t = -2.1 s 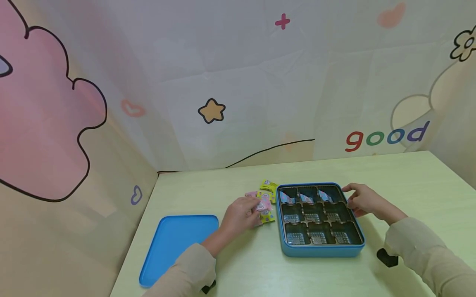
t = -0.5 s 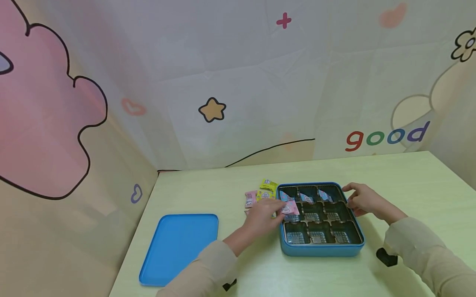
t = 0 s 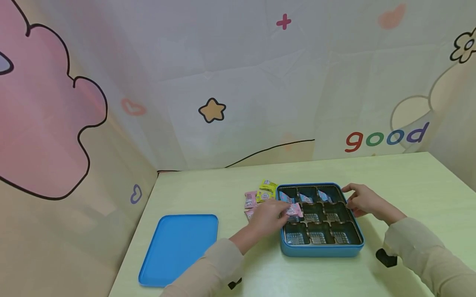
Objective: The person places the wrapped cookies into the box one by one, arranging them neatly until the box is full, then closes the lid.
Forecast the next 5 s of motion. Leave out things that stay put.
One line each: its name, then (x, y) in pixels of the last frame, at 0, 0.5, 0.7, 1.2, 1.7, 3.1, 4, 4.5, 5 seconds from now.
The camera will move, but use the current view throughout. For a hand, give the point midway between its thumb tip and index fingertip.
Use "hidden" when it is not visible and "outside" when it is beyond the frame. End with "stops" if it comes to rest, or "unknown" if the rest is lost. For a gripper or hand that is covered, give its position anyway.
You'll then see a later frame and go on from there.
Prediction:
pink wrapped cookie: (250, 214) (250, 214) (250, 214) (250, 214) (250, 214) hidden (255, 217) (254, 222) (253, 225)
left hand: (289, 206) (289, 211) (289, 212) (289, 211) (293, 210) (268, 205) (259, 213) (256, 216) (254, 221)

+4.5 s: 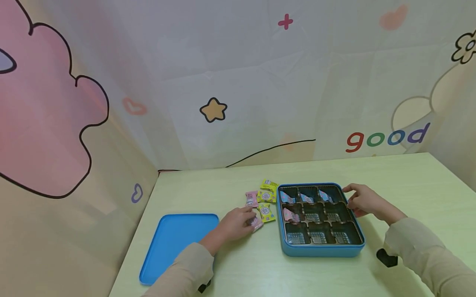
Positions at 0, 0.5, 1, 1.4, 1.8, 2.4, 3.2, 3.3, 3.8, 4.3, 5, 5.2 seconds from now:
pink wrapped cookie: (255, 222) (253, 225) (252, 224) (251, 224) (249, 222) (251, 219) (258, 215) (260, 215) (268, 215) (281, 215) (294, 214) (297, 214)
left hand: (257, 216) (255, 221) (252, 222) (252, 221) (250, 219) (251, 215) (259, 211) (261, 212) (267, 211) (278, 211) (290, 209) (293, 209)

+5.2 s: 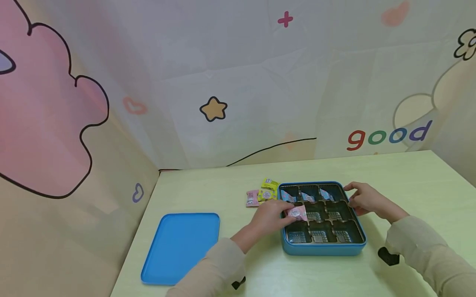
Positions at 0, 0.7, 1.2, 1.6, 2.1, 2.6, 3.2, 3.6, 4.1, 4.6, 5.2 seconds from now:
pink wrapped cookie: (297, 213) (306, 212) (312, 211) (315, 212) (317, 212) (317, 216) (316, 216) stops
left hand: (294, 208) (303, 206) (308, 206) (311, 205) (310, 209) (315, 207) (315, 207) (313, 205) (302, 199) (289, 195) (277, 192)

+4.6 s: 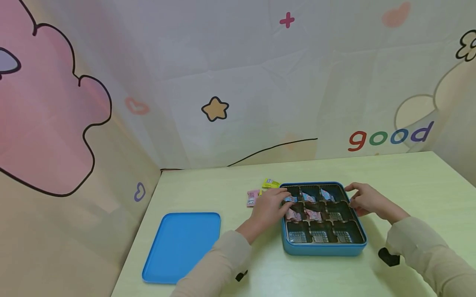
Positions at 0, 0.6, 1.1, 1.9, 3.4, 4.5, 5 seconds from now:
pink wrapped cookie: (253, 198) (253, 198) hidden hidden (253, 203) (246, 205) (249, 209)
left hand: (290, 195) (278, 192) (269, 194) (260, 193) (258, 197) (244, 190) (244, 195)

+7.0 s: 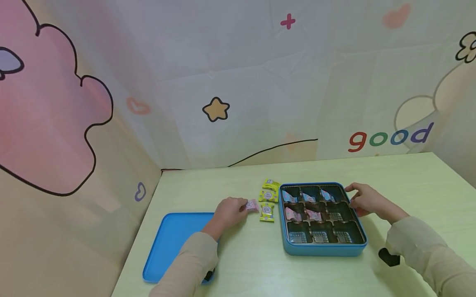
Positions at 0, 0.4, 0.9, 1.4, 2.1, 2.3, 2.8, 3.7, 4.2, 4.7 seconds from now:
pink wrapped cookie: (251, 205) (252, 203) (255, 203) (264, 203) (275, 204) (279, 204) (290, 204) (306, 209) (315, 209) (322, 210)
left hand: (248, 204) (248, 204) (252, 204) (260, 204) (271, 205) (275, 204) (285, 205) (301, 206) (308, 208) (312, 210)

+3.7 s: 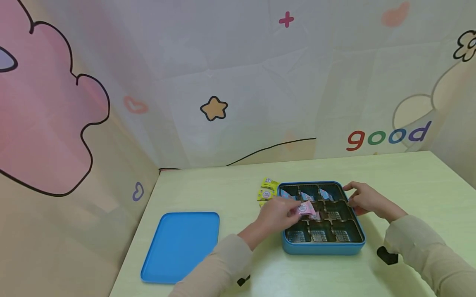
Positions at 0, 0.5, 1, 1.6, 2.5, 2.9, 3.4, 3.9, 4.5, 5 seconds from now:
pink wrapped cookie: (305, 208) (313, 208) (320, 209) (326, 210) (336, 210) (339, 211) (337, 214) stops
left hand: (299, 206) (306, 207) (310, 209) (317, 210) (323, 210) (329, 208) (333, 207) (333, 208) (332, 208) (322, 205)

